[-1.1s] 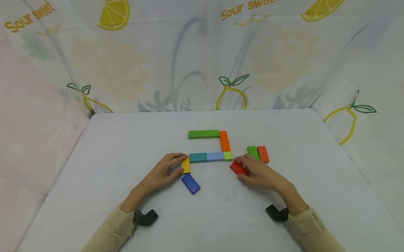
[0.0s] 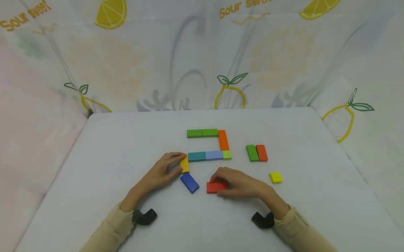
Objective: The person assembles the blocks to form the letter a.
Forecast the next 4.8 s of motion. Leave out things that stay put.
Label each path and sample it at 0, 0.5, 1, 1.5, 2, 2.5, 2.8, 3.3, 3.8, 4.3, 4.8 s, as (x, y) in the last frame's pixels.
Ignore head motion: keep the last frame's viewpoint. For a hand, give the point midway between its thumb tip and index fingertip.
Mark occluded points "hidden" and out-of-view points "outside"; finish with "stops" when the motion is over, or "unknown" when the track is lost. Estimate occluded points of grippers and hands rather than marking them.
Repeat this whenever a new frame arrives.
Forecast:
green rectangular block: (252, 153) (252, 153) (252, 153) (252, 153) (252, 153) (252, 153) (253, 154) (253, 153) (249, 159) (240, 167) (238, 168)
left hand: (180, 164) (180, 164) (180, 164) (181, 164) (181, 164) (181, 164) (180, 164) (181, 164) (181, 163) (182, 165) (187, 178)
right hand: (211, 190) (205, 192) (203, 193) unknown

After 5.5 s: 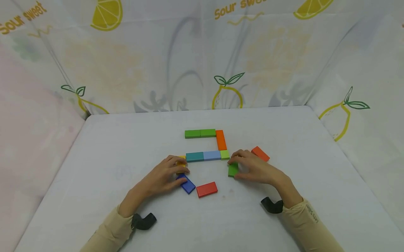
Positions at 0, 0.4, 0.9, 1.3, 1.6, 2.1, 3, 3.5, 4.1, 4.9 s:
small yellow square block: (273, 177) (273, 177) (273, 177) (273, 177) (273, 177) (273, 177) (273, 177) (273, 176) (256, 188) (232, 185)
left hand: (184, 179) (201, 193) (200, 196) (199, 197) (199, 197) (199, 196) (197, 195) (198, 195) stops
right hand: (229, 172) (227, 172) (226, 172) (226, 172) (225, 172) (225, 172) (260, 167) (269, 180) (255, 189) (229, 188)

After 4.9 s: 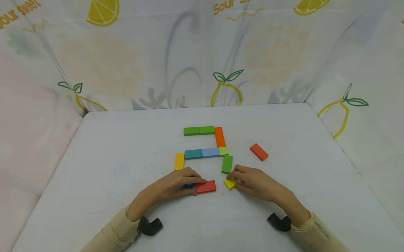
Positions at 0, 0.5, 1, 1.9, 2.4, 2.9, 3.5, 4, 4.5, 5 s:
small yellow square block: (230, 183) (226, 182) (225, 179) stops
orange-red rectangular block: (259, 152) (259, 152) (259, 152) (259, 152) (259, 152) (259, 152) (259, 152) (259, 151) (258, 154) (249, 170)
left hand: (197, 189) (174, 171) (176, 175) (201, 210) (203, 207) (204, 205) (192, 179) (178, 166) (177, 163) (172, 156)
right hand: (228, 186) (224, 186) (223, 183) (223, 182) (223, 181) (223, 181) (227, 168) (253, 147) (253, 153) (244, 171)

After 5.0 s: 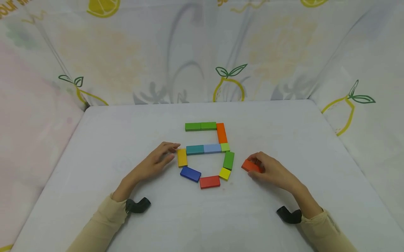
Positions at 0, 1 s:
orange-red rectangular block: (251, 167) (239, 179)
right hand: (246, 168) (233, 180)

